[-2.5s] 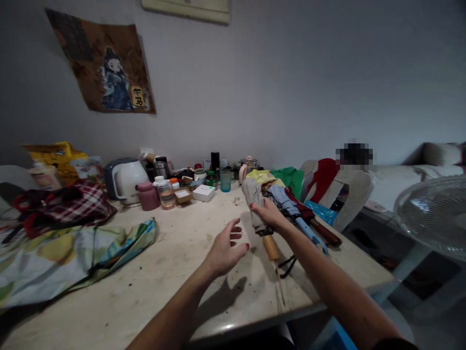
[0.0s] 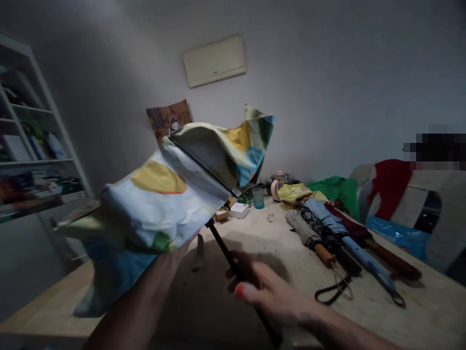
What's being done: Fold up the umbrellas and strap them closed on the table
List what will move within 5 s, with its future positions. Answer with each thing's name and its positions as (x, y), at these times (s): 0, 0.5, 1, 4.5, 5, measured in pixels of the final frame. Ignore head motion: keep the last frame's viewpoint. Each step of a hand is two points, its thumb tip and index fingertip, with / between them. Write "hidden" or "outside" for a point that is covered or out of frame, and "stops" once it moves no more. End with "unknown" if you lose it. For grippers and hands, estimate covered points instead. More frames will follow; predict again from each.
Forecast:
colorful floral umbrella with white handle: (186, 190) (204, 179) (225, 167) (221, 214) (246, 209)

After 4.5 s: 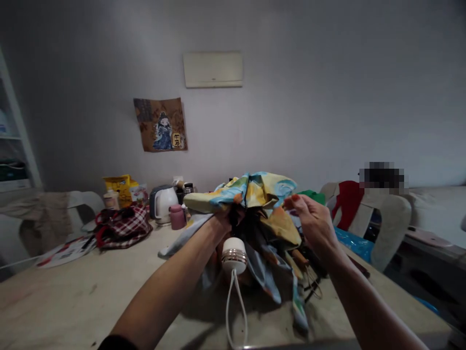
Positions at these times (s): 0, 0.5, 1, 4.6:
colorful floral umbrella with white handle: (244, 214) (252, 212) (253, 208) (229, 233)
right hand: (286, 200)/(278, 209) (242, 233)/(244, 230) (253, 212)/(255, 211) (243, 241)/(246, 241)

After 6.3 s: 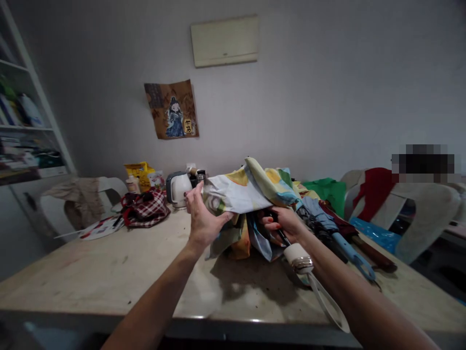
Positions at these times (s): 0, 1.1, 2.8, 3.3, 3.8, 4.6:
colorful floral umbrella with white handle: (248, 202) (253, 209) (257, 207) (252, 210) (248, 200) (225, 204)
left hand: (230, 210)/(208, 185) (216, 187)/(213, 184) (263, 240)/(253, 226) (244, 217)/(238, 222) (239, 219)/(238, 229) (233, 219)/(236, 218)
right hand: (263, 209)/(265, 206) (265, 212)/(265, 217) (242, 242)/(238, 235) (268, 244)/(261, 232) (272, 206)/(271, 203) (235, 223)/(234, 225)

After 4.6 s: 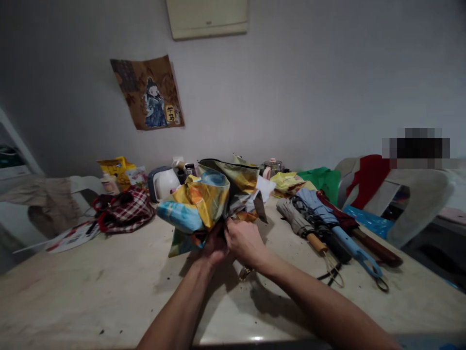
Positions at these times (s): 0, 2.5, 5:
colorful floral umbrella with white handle: (215, 204) (216, 211) (225, 206)
left hand: (225, 221)/(229, 220) (229, 227)/(228, 220) (225, 230)/(219, 232)
right hand: (227, 227)/(227, 228) (239, 233)/(238, 235) (265, 213)/(269, 215)

